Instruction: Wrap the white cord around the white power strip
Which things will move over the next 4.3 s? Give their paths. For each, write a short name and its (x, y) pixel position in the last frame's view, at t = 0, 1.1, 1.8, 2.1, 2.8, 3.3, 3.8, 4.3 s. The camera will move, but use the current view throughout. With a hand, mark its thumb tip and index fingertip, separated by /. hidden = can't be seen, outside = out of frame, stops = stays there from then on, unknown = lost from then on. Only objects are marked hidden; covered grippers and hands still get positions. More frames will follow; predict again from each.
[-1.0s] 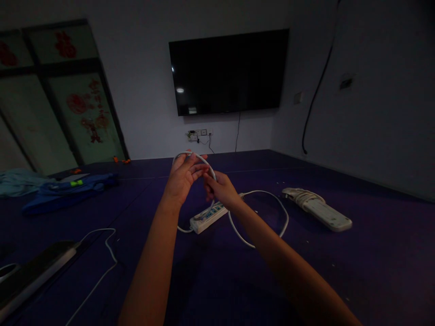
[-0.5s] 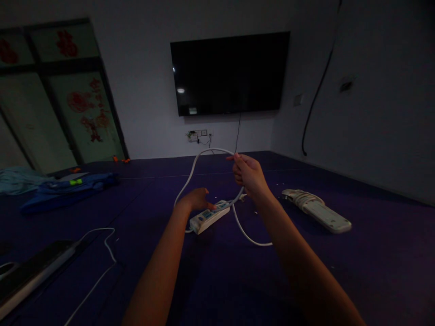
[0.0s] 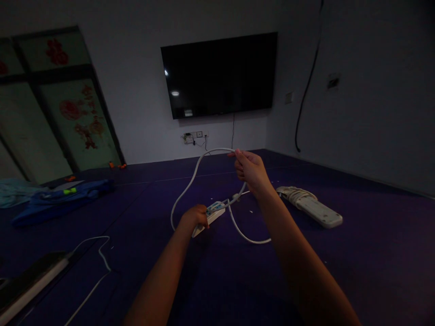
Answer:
white power strip with blue sockets and attached cord: (207, 218) (178, 170) (150, 144) (153, 149) (153, 160) (171, 159) (178, 164) (184, 167)
left hand: (207, 229)/(207, 221) (168, 197)/(170, 172) (153, 157)/(152, 157) (156, 157)/(155, 155) (172, 159)/(169, 162) (158, 156)/(161, 160) (163, 158)/(164, 165) (164, 158)/(168, 168)
right hand: (234, 148)/(230, 157) (266, 146)/(259, 154) (251, 193)/(246, 190) (247, 198)/(242, 195) (199, 167)/(200, 173) (223, 155)/(223, 162) (228, 153)/(225, 160) (228, 155)/(226, 163)

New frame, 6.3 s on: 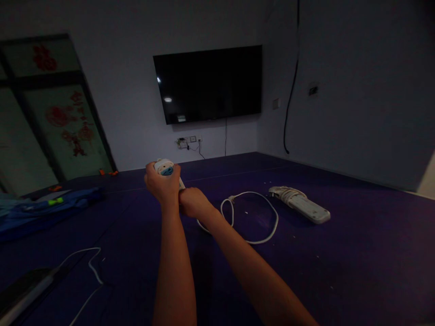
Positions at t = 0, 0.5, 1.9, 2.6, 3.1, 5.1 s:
white power strip with blue sockets and attached cord: (170, 175) (180, 190) (202, 192) (197, 180) (180, 183) (183, 175)
left hand: (176, 166)/(161, 164) (174, 169)/(167, 173) (189, 173)/(190, 177) (178, 178)/(181, 179) (158, 187)/(160, 187) unknown
right hand: (177, 206)/(178, 203) (188, 213)/(188, 203) (195, 177)/(203, 178) (205, 173)/(207, 178) (185, 194)/(182, 182) (191, 182)/(195, 170)

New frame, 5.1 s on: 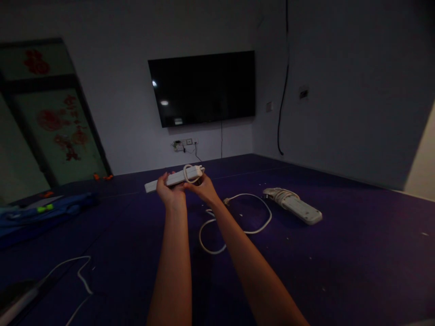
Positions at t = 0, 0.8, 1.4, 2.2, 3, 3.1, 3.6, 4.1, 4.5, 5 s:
white power strip with blue sockets and attached cord: (175, 178) (180, 171) (184, 169) (182, 171) (185, 172) (190, 168) (195, 167) (182, 171) (174, 171) (179, 170)
right hand: (183, 186)/(188, 173) (188, 177)/(210, 156) (198, 169)/(197, 171) (211, 159)/(194, 176) (211, 159)/(197, 172) (214, 158)/(201, 166) (215, 159)/(205, 163) (203, 162)/(195, 173) (196, 167)/(193, 177) (211, 162)/(194, 173)

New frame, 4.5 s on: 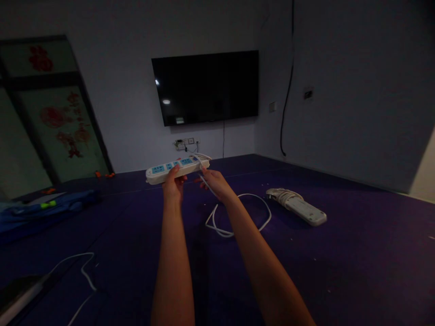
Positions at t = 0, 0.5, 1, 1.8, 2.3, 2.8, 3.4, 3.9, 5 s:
white power strip with blue sockets and attached cord: (178, 169) (183, 169) (192, 170) (196, 168) (186, 166) (193, 169) (200, 162) (196, 167) (192, 168)
left hand: (179, 166)/(178, 164) (191, 173)/(174, 156) (202, 179)/(189, 157) (183, 165)/(186, 171) (184, 165)/(178, 165) (197, 179)/(185, 164) (198, 172)/(198, 168) (173, 166)/(180, 175) (188, 172)/(175, 163)
right hand: (200, 165)/(197, 176) (215, 161)/(197, 172) (219, 159)/(205, 169) (210, 164)/(206, 166) (212, 162)/(204, 173) (216, 158)/(206, 170) (221, 156)/(217, 166) (206, 168)/(206, 165) (215, 157)/(205, 169)

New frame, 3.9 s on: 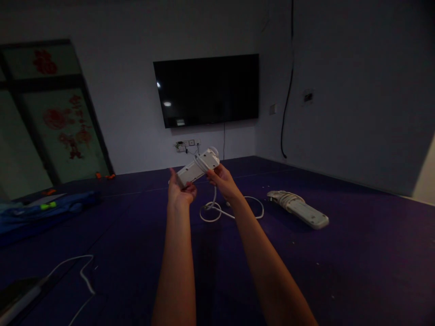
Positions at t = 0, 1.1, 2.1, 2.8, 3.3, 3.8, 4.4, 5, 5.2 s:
white power strip with blue sockets and attached cord: (197, 168) (193, 170) (200, 168) (196, 165) (201, 169) (207, 166) (213, 162) (203, 163) (203, 164)
left hand: (174, 168)/(181, 177) (189, 173)/(176, 165) (191, 168)/(187, 168) (194, 176)/(189, 168) (201, 182)/(193, 162) (198, 175)/(198, 171) (192, 164)/(194, 165) (186, 168)/(187, 166) (187, 170)/(188, 165)
right hand: (207, 170)/(207, 167) (216, 159)/(206, 171) (219, 159)/(215, 166) (215, 159)/(214, 167) (226, 154)/(216, 166) (226, 153)/(223, 161) (230, 153)/(225, 159) (222, 154)/(218, 158) (224, 152)/(219, 157)

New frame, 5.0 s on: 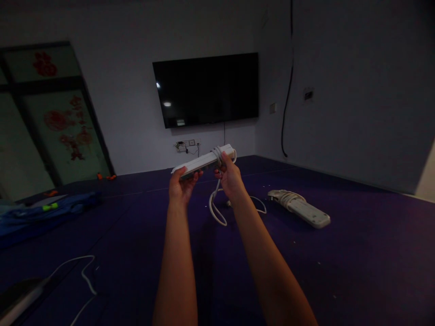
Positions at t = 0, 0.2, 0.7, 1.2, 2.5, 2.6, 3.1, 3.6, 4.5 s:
white power strip with blue sockets and attached cord: (203, 162) (204, 163) (199, 162) (198, 164) (204, 163) (203, 164) (195, 162) (196, 167) (205, 165)
left hand: (187, 168)/(187, 166) (188, 170)/(188, 165) (180, 169)/(182, 166) (184, 171)/(182, 167) (185, 166)/(185, 167) (188, 165)/(188, 168) (191, 166)/(181, 163) (192, 176)/(182, 163) (180, 162)/(185, 168)
right hand: (223, 153)/(219, 157) (224, 151)/(219, 156) (219, 154)/(217, 159) (218, 157)/(213, 163) (219, 156)/(219, 163) (219, 157)/(219, 162) (217, 158)/(209, 165) (217, 156)/(206, 167) (218, 156)/(217, 166)

